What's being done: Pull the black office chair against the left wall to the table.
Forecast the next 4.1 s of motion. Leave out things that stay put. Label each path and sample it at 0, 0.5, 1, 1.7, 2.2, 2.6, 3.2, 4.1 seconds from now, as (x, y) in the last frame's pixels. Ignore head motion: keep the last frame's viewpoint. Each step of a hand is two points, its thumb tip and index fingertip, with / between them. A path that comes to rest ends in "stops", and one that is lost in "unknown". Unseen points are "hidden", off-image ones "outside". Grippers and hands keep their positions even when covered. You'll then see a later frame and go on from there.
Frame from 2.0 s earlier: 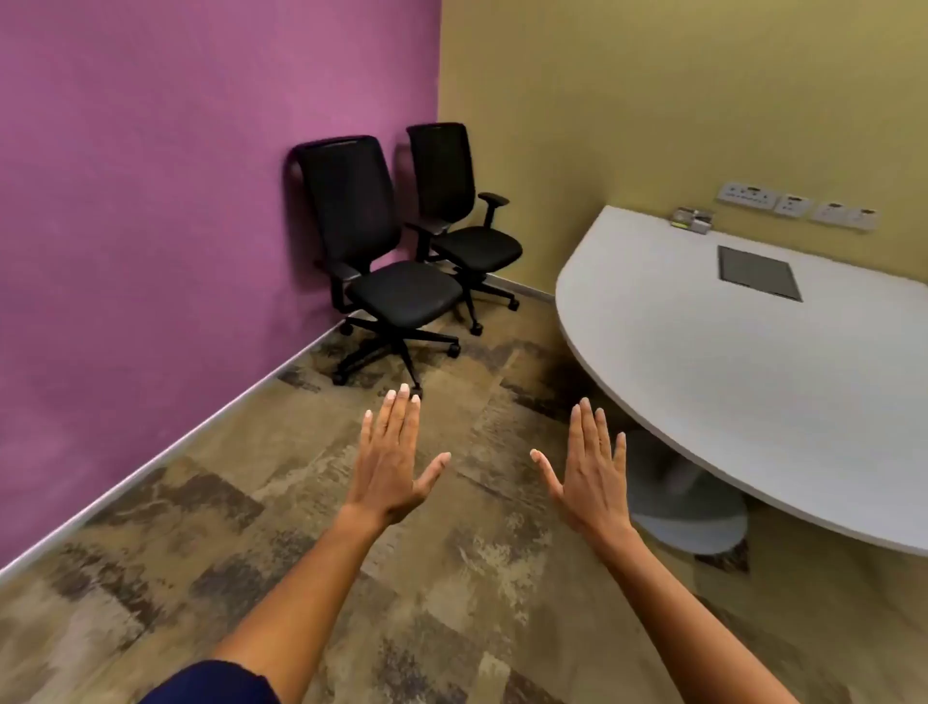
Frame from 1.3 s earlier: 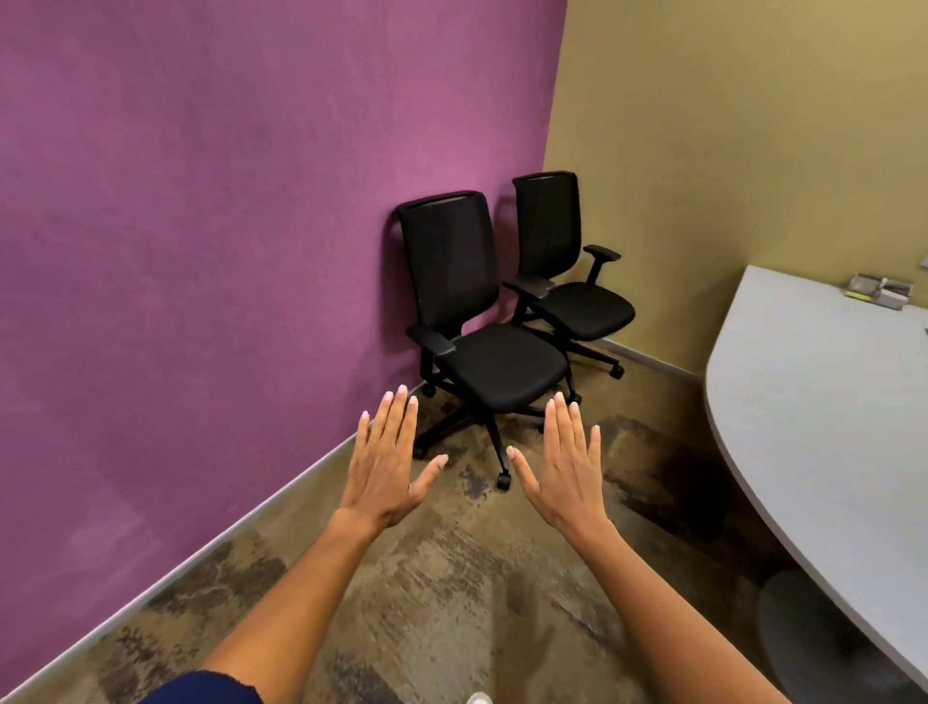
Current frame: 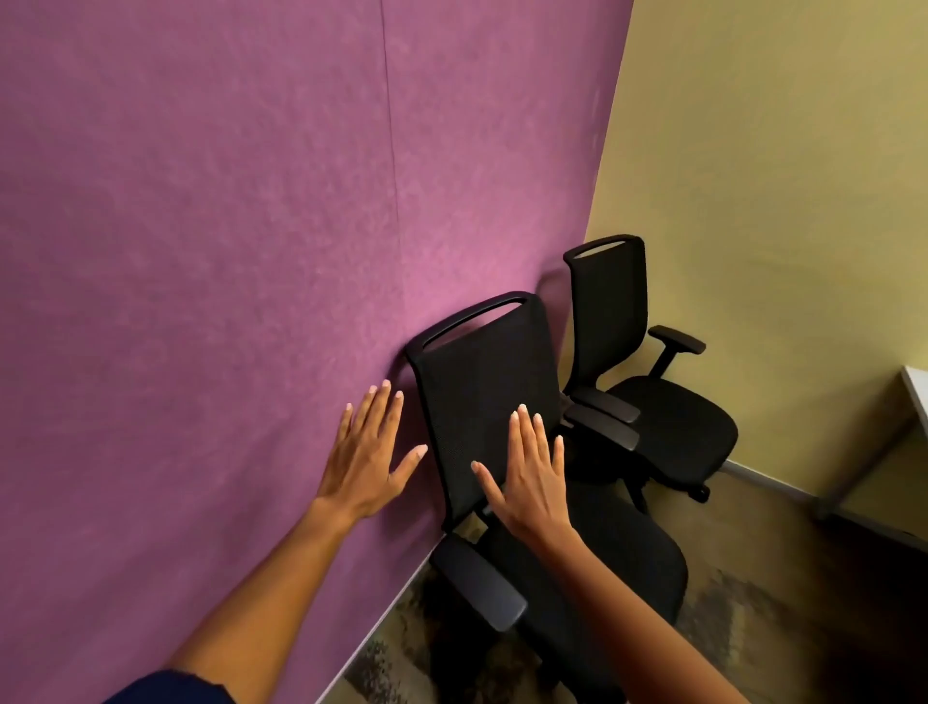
black mesh-back office chair: (529, 501) (529, 501) (515, 478) (537, 499) (548, 507) (594, 534) (682, 594) (702, 637)
left hand: (422, 444)/(394, 395) (446, 345)/(427, 332) (468, 309)/(464, 292) (503, 319)/(496, 299) (514, 327)/(504, 305) (537, 360)/(541, 328) (636, 408)/(648, 400) (662, 414)/(676, 420)
right hand: (477, 463)/(518, 414) (442, 379)/(472, 344) (408, 356)/(440, 333) (411, 371)/(444, 368) (432, 390)/(468, 392) (491, 424)/(523, 418) (647, 450)/(705, 498) (671, 441)/(663, 496)

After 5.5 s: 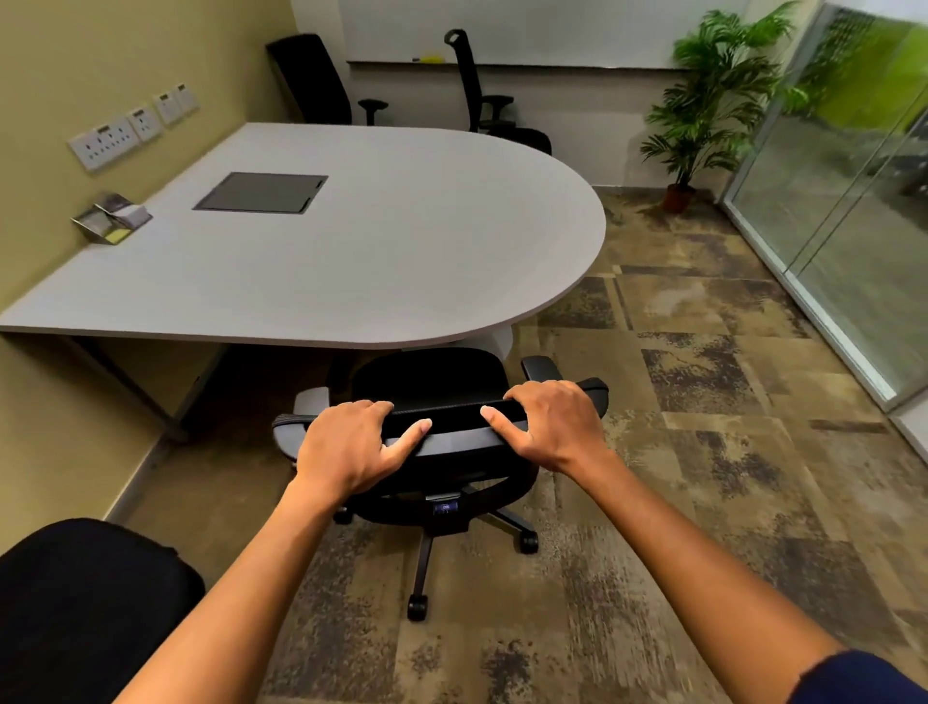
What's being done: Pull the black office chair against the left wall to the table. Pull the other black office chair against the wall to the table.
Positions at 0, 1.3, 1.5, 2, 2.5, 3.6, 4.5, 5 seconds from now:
black mesh-back office chair: (439, 457) (424, 364) (420, 359) (423, 355) (439, 346) (406, 348) stops
black mesh-back office chair: (80, 617) (80, 617) (80, 617) (80, 617) (80, 617) (80, 617) (80, 617) outside
left hand: (428, 418)/(385, 418) (407, 266)/(382, 274) (399, 258)/(375, 271) (402, 249)/(378, 266) (402, 261)/(369, 239) outside unknown
right hand: (486, 406)/(508, 401) (449, 256)/(475, 274) (441, 250)/(468, 271) (445, 242)/(469, 263) (451, 243)/(472, 239) outside unknown

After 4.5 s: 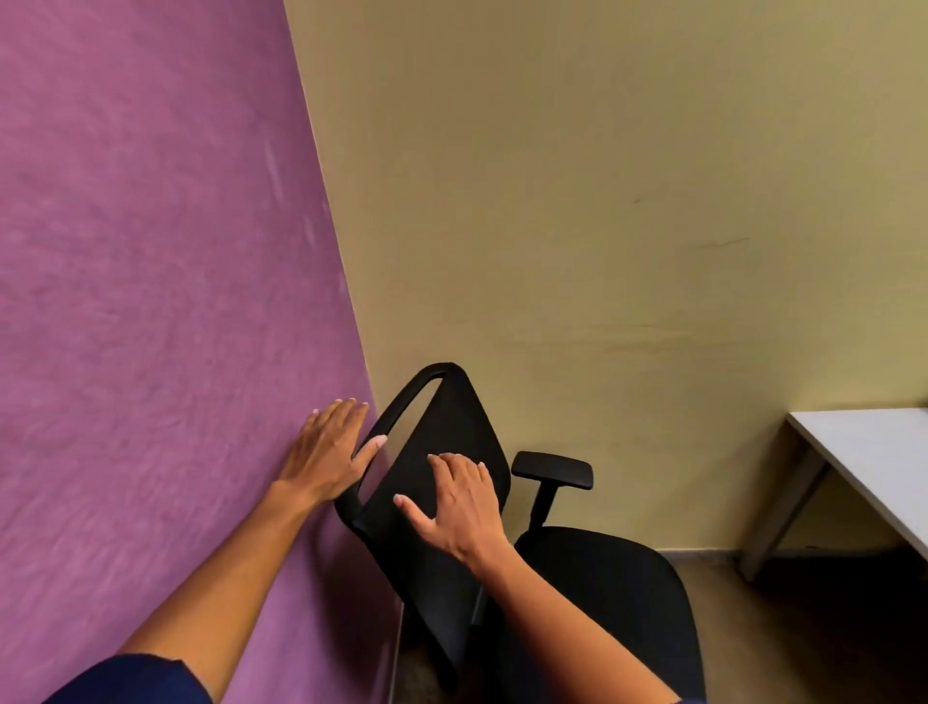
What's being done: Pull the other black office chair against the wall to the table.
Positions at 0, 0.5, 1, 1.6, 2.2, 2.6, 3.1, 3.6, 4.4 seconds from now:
black mesh-back office chair: (508, 581) (477, 509) (465, 488) (524, 506) (640, 543) (716, 555) (746, 524) (725, 481) (749, 464)
left hand: (379, 434)/(361, 399) (390, 401)/(379, 382) (418, 389)/(404, 369) (468, 398)/(457, 367) (559, 434)/(564, 383) (642, 451)/(627, 434) (710, 474)/(714, 469) (729, 443)/(732, 452) (776, 453)/(768, 450)
right hand: (398, 488)/(432, 453) (334, 468)/(370, 437) (340, 446)/(376, 408) (406, 465)/(443, 421) (538, 493)/(594, 456) (631, 533)/(689, 495) (714, 541)/(788, 533) (728, 493)/(800, 520) (794, 498)/(867, 532)

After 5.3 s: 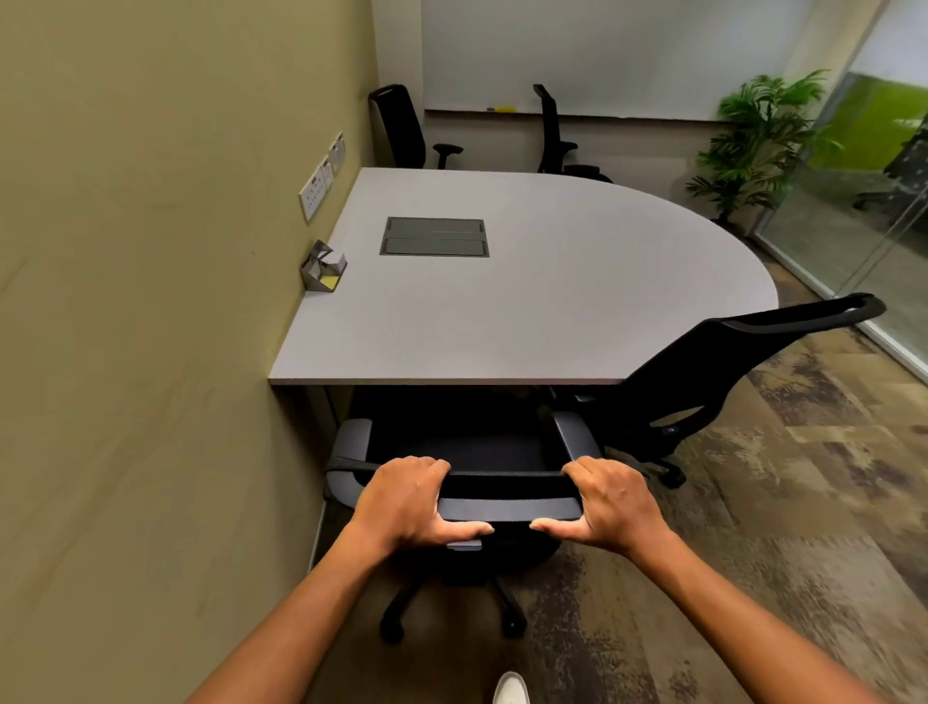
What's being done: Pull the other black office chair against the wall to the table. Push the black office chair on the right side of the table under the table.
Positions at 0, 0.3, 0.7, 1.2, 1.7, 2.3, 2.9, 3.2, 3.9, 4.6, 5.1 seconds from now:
black mesh-back office chair: (682, 389) (682, 389) (682, 389) (682, 389) (682, 389) (682, 389) (682, 389) (682, 389) (682, 389) (682, 389) (723, 394)
black mesh-back office chair: (471, 508) (460, 489) (459, 466) (454, 448) (459, 437) (416, 429) (416, 425) (414, 409) stops
left hand: (489, 525)/(438, 483) (481, 494)/(433, 458) (470, 439)/(428, 410) (465, 406)/(424, 383) (472, 377)/(432, 360) (437, 358)/(407, 336) (476, 363)/(449, 316) (546, 354)/(522, 308) (832, 443)/(808, 384) (876, 356)/(842, 317) (829, 331)/(780, 308)
right hand: (530, 515)/(574, 487) (519, 481)/(572, 467) (506, 433)/(554, 424) (498, 396)/(544, 393) (501, 368)/(542, 364) (469, 349)/(506, 347) (511, 360)/(523, 334) (601, 368)/(618, 341) outside outside (897, 312)/(871, 301)

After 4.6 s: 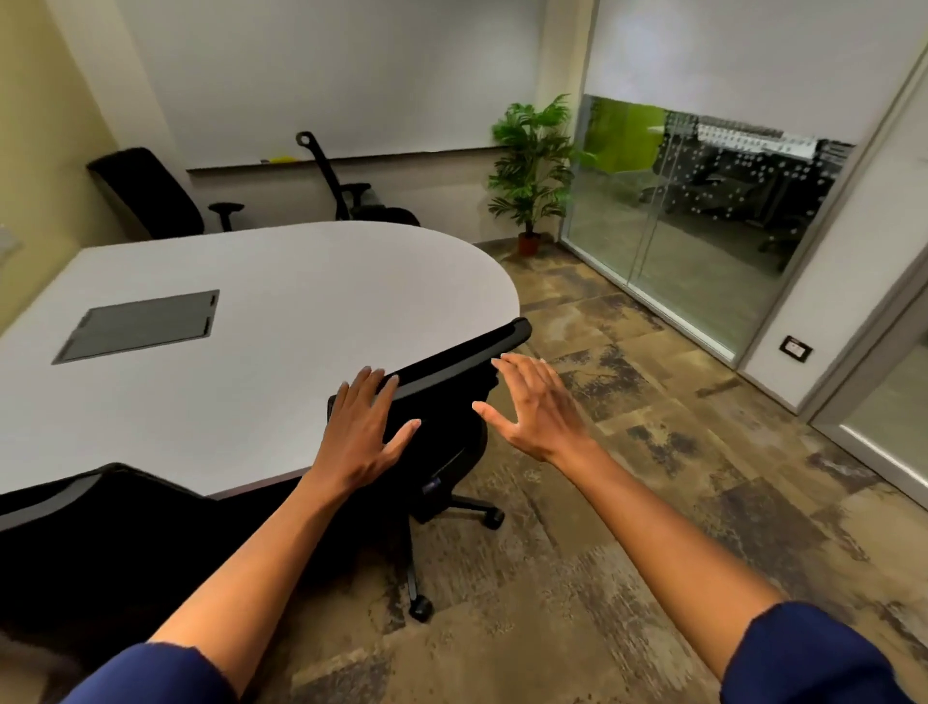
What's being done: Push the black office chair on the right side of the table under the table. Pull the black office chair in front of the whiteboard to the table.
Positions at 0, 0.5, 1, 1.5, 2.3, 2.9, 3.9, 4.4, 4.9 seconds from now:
black mesh-back office chair: (428, 443) (450, 434) (426, 438) (412, 452) (362, 496) (362, 496) hidden hidden hidden
left hand: (413, 419)/(392, 378) (423, 382)/(391, 364) (406, 357)/(373, 374) (386, 363)/(362, 372) (545, 290)/(514, 270) (604, 269)/(584, 257) (552, 193)/(538, 191) (508, 183)/(494, 183) (445, 160)/(432, 161)
right hand: (477, 406)/(498, 365) (472, 348)/(483, 331) (451, 336)/(459, 338) (435, 339)/(457, 348) (580, 281)/(578, 276) (633, 254)/(635, 251) (587, 175)/(587, 178) (527, 158)/(524, 162) (460, 148)/(457, 149)

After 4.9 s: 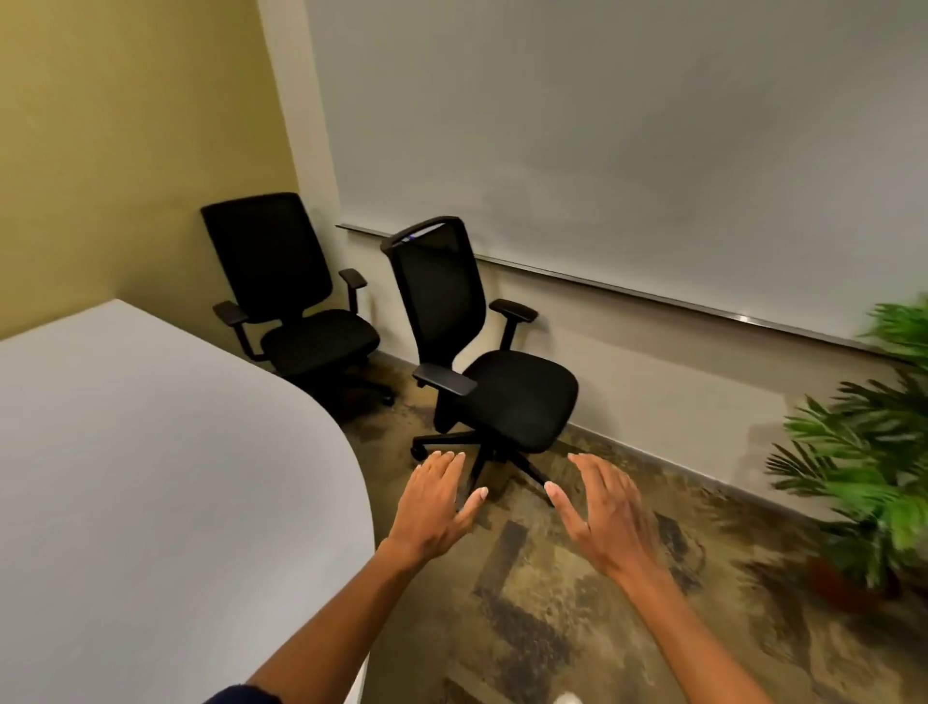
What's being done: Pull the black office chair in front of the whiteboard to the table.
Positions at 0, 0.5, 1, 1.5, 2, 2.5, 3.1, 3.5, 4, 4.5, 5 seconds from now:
black mesh-back office chair: (297, 308) (297, 308) (297, 308) (297, 308) (297, 308) (297, 308) (297, 308) (297, 308) (274, 297) (278, 305) (270, 326)
left hand: (482, 487)/(462, 450) (450, 346)/(427, 334) (371, 311)/(349, 306) (313, 273)/(294, 272) (293, 251)/(276, 248) (287, 232)/(272, 234) (278, 216)/(266, 217) (275, 207)/(261, 211) (301, 192)/(280, 185) (302, 197)/(281, 188) (289, 206)/(263, 198)
right hand: (552, 485)/(569, 461) (500, 318)/(502, 311) (402, 275)/(404, 275) (328, 236)/(333, 236) (314, 209)/(320, 204) (319, 200)/(325, 198) (305, 186)/(313, 187) (288, 184)/(294, 183) (273, 181)/(274, 183) (272, 189)/(275, 191) (259, 200)/(258, 202)

